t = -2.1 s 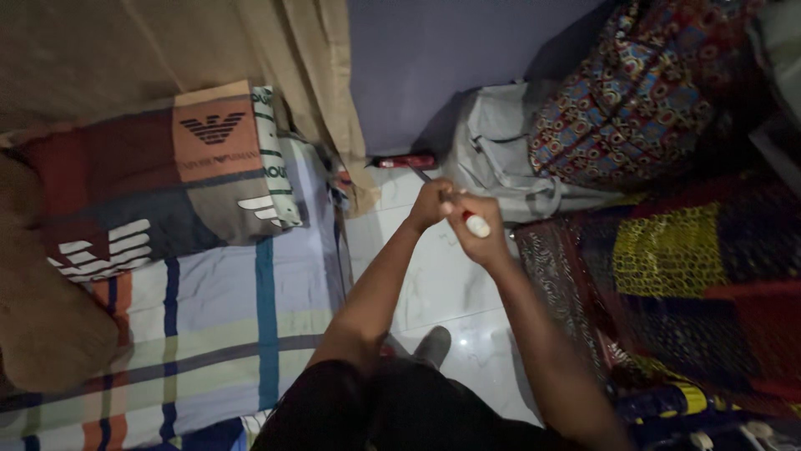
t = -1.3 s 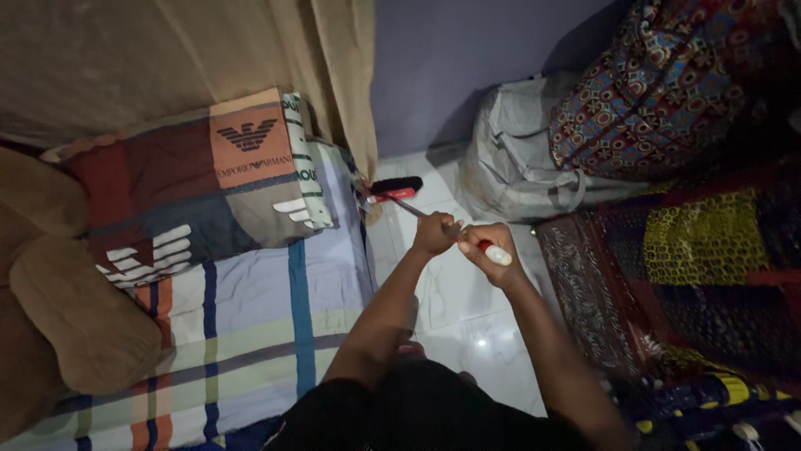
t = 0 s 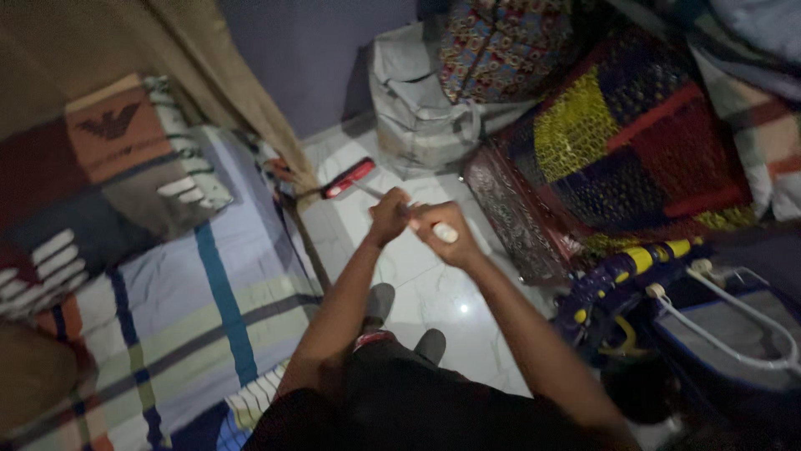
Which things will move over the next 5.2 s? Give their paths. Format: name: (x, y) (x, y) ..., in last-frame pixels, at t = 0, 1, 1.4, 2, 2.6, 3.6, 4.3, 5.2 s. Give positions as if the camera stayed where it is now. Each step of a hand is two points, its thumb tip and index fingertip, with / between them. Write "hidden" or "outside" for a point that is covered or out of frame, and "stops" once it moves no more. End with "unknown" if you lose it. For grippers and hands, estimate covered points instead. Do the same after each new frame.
red broom with black bristles: (386, 200) (412, 199) (395, 201) (470, 227) (479, 231) (504, 230) (503, 207) (456, 228)
left hand: (411, 206)/(406, 202) (439, 214)/(441, 207) (426, 215)/(417, 219) (484, 248)/(480, 250) (491, 260)/(495, 258) (520, 268)/(509, 265) (513, 248)/(521, 248) (436, 266)/(435, 268)
right hand: (409, 222)/(427, 234) (479, 211)/(476, 228) (434, 221)/(446, 242) (552, 207)/(543, 234) (519, 236)/(518, 265) (563, 242)/(561, 272) (565, 181)/(553, 208) (492, 219)/(465, 223)

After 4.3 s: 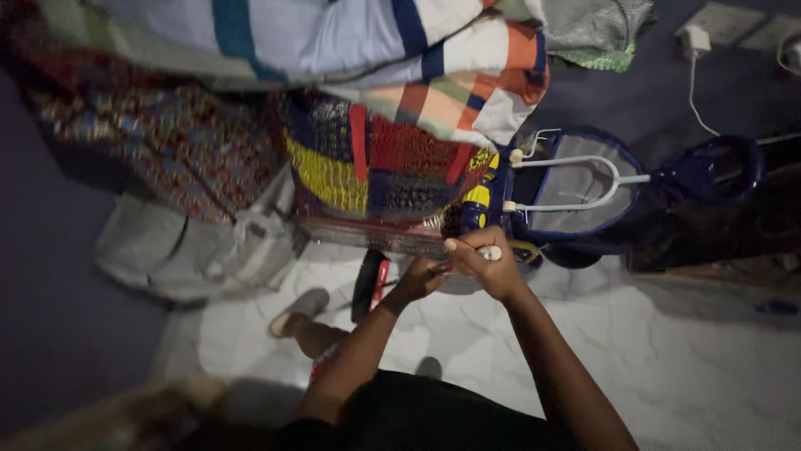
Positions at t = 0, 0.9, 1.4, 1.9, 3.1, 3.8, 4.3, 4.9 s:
red broom with black bristles: (416, 276) (400, 328) (417, 389) outside outside outside outside outside
left hand: (447, 277)/(452, 270) (411, 347)/(412, 350) (423, 400)/(428, 403) outside outside outside outside outside
right hand: (450, 244)/(464, 271) (436, 338)/(419, 359) (440, 428)/(421, 439) outside outside outside outside outside

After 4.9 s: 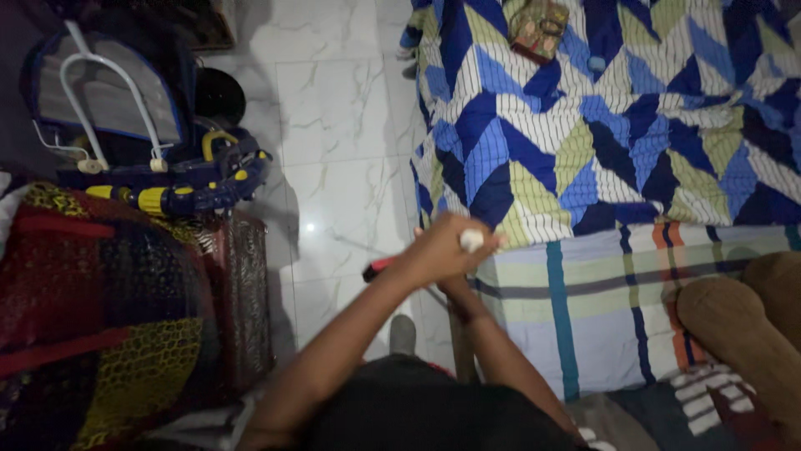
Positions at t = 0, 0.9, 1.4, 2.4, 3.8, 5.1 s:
red broom with black bristles: (419, 258) (452, 205) (573, 247) (654, 203) (522, 166) (401, 196)
left hand: (506, 240)/(477, 256) (453, 104)/(435, 156) (622, 174)/(578, 192) (718, 170)/(669, 184) (565, 122)/(518, 128) (398, 130)/(380, 148)
right hand: (429, 246)/(427, 229) (424, 228)/(435, 229) (542, 265)/(547, 272) (589, 220)/(594, 219) (497, 197)/(502, 185) (396, 203)/(401, 203)

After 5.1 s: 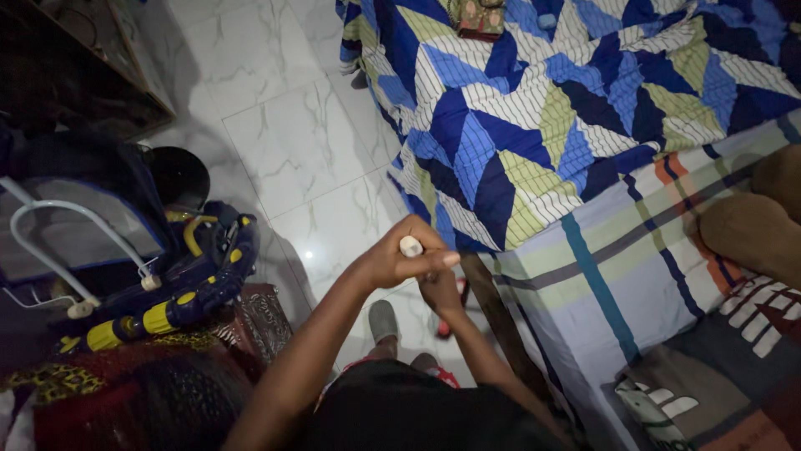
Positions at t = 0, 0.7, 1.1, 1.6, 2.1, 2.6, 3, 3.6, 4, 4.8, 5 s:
red broom with black bristles: (439, 286) (382, 242) (379, 249) (354, 297) (325, 425) (333, 369) (270, 242) (279, 312) (248, 219) (297, 161) (336, 138)
left hand: (455, 263)/(431, 279) (485, 320)/(443, 310) (415, 250)/(378, 218) (374, 278)/(347, 265) (336, 368)/(341, 380) (337, 325)/(334, 323) (296, 211)/(292, 209) (299, 290)/(302, 297) (281, 200)/(280, 206) (310, 157)/(293, 143) (345, 136)/(330, 123)
right hand: (418, 271)/(422, 267) (376, 241)/(390, 226) (383, 245)/(370, 235) (334, 303)/(351, 304) outside/(287, 436) (294, 385)/(321, 365) (243, 267)/(265, 249) (256, 258)/(277, 250) (213, 179)/(241, 178) (298, 156)/(302, 150) (343, 135)/(345, 129)

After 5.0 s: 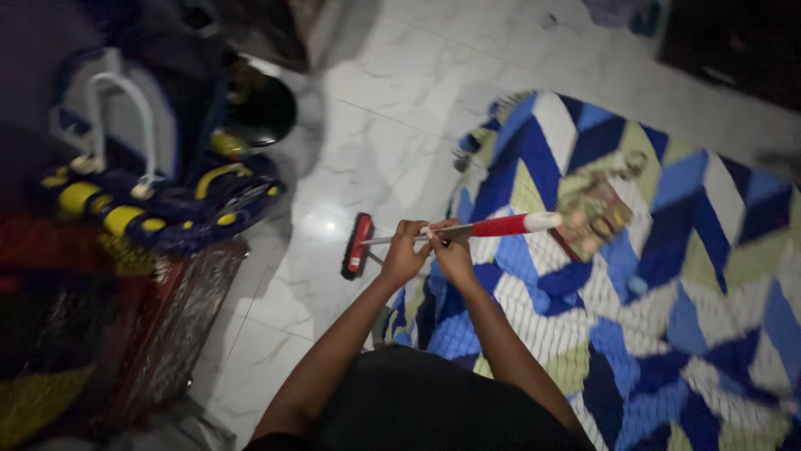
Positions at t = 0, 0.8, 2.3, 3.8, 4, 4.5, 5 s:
red broom with black bristles: (423, 236) (506, 259) (393, 252) stops
navy and yellow baby walker with canopy and push handle: (131, 144) (131, 144) (131, 144) (162, 166) (162, 164) (152, 166) (153, 158)
left hand: (431, 244)/(427, 223) (487, 257)/(490, 240) (68, 232)/(66, 230) (95, 141)/(80, 142) (87, 136)/(83, 142) (92, 162)/(63, 160) (110, 200)/(97, 197)
right hand: (431, 235)/(436, 231) (491, 263)/(493, 253) (150, 216)/(162, 222) (168, 148)/(181, 154) (171, 144)/(182, 151) (166, 149)/(189, 159) (161, 179)/(187, 168)

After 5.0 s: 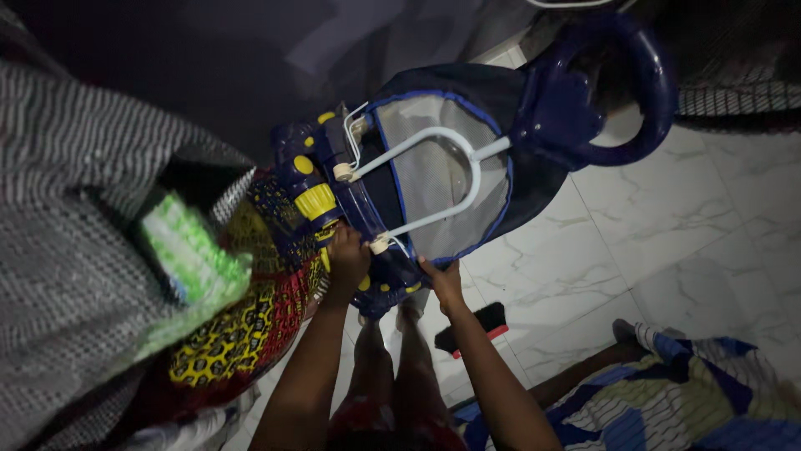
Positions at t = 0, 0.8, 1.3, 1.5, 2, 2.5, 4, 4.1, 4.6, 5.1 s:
navy and yellow baby walker with canopy and push handle: (407, 185) (380, 179) (377, 182) (379, 186) (385, 215) (400, 262) (473, 436) (459, 442) outside outside
left hand: (368, 245)/(360, 234) (391, 235)/(383, 219) (390, 241)/(378, 237) (394, 235)/(381, 236) (401, 264)/(389, 263) (403, 317)/(392, 311) outside outside outside outside
right hand: (422, 259)/(442, 251) (397, 273)/(406, 274) (401, 295)/(385, 297) (389, 297)/(375, 300) (393, 322)/(383, 317) (386, 380)/(378, 365) outside outside outside outside

